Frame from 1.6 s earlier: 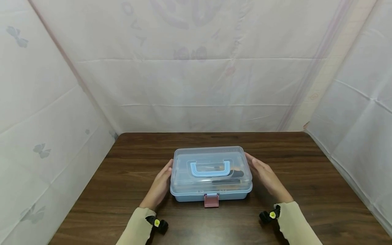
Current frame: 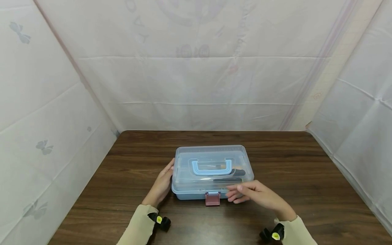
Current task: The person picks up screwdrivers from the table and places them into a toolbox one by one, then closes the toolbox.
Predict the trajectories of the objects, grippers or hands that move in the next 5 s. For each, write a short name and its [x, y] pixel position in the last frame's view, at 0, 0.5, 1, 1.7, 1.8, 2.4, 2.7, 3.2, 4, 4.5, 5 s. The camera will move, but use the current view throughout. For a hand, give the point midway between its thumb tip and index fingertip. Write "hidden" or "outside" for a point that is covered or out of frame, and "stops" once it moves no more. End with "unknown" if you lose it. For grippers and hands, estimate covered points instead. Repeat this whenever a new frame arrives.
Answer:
pink toolbox latch: [213, 199] [213, 199] [213, 199] [212, 200] [212, 200] [212, 203] [212, 204] [213, 205] [213, 202] [213, 197] [212, 190]
right hand: [229, 189] [221, 200] [219, 202] [217, 202] [217, 202] [217, 205] [218, 207] [217, 208] [216, 208] [216, 206] [214, 200]

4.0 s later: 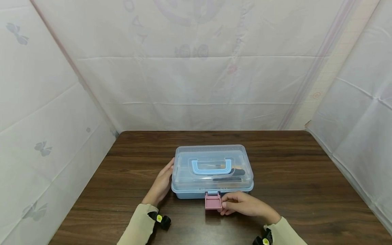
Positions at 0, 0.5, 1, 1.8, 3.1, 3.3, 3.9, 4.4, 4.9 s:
pink toolbox latch: [213, 202] [213, 197] [212, 190] [212, 189] [212, 189] [213, 189] stops
right hand: [216, 208] [216, 206] [214, 200] [214, 195] [214, 194] [215, 195] stops

